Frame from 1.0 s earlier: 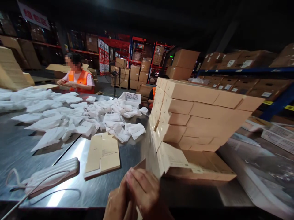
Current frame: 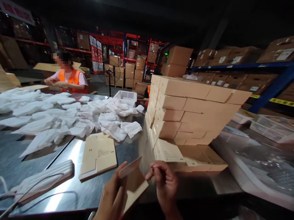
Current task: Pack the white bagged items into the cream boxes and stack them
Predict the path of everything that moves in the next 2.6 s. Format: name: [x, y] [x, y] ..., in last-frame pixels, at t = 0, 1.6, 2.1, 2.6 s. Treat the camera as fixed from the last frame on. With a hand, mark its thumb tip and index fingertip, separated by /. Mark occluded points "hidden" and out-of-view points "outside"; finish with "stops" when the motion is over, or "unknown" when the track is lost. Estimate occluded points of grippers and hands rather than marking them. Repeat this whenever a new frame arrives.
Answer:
cream cardboard box: [133, 183] [128, 173] [129, 171] [131, 170]
left hand: [124, 179]/[126, 165] [123, 163]/[124, 165] [120, 185]/[124, 172] [127, 180]/[129, 176]
right hand: [150, 167]/[145, 170] [136, 165]/[135, 145] [134, 190]/[134, 170] [131, 187]/[134, 175]

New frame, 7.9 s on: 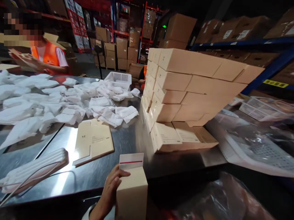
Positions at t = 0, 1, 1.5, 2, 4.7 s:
cream cardboard box: [132, 189] [126, 183] [126, 184] [125, 184] [125, 162]
left hand: [120, 176]/[127, 178] [122, 184]/[126, 178] [122, 182]/[126, 182] [116, 179]/[125, 183] [117, 158]/[115, 149]
right hand: [188, 190]/[193, 199] [131, 188]/[132, 176] [130, 187]/[132, 179] [129, 186]/[131, 181] [132, 151]/[128, 143]

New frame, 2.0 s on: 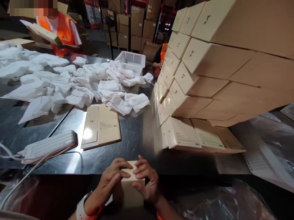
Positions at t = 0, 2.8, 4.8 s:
cream cardboard box: [130, 182] [132, 159] hidden
left hand: [121, 175]/[129, 179] [122, 153]/[121, 141] unknown
right hand: [133, 186]/[136, 180] [140, 150]/[137, 143] [207, 189]/[206, 184]

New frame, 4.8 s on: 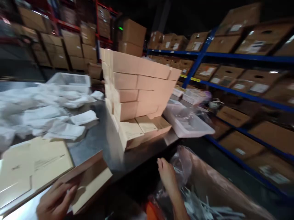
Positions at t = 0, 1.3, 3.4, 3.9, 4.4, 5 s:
cream cardboard box: hidden [86, 178] [160, 121] stops
cream cardboard box: [32, 168] [32, 168] [31, 154] [95, 177] [89, 179] [88, 183]
right hand: [155, 159]/[155, 157] [89, 192]/[91, 181] [139, 155]/[134, 152] unknown

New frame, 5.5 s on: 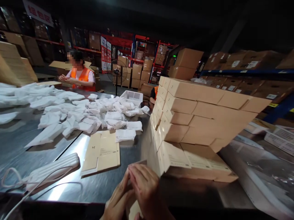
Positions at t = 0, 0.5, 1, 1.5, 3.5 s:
cream cardboard box: [136, 196] [142, 198] [141, 201] [130, 204] [119, 204]
left hand: [138, 206]/[138, 188] [137, 199]/[139, 190] [133, 200]/[134, 193] [122, 194]/[124, 191] unknown
right hand: [133, 170]/[126, 169] [147, 174]/[141, 174] [162, 173]/[158, 176] [175, 205]/[173, 205] [123, 194]/[126, 192]

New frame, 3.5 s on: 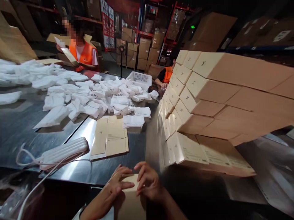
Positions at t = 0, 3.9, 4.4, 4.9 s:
cream cardboard box: [130, 196] [142, 173] [142, 176] [145, 181]

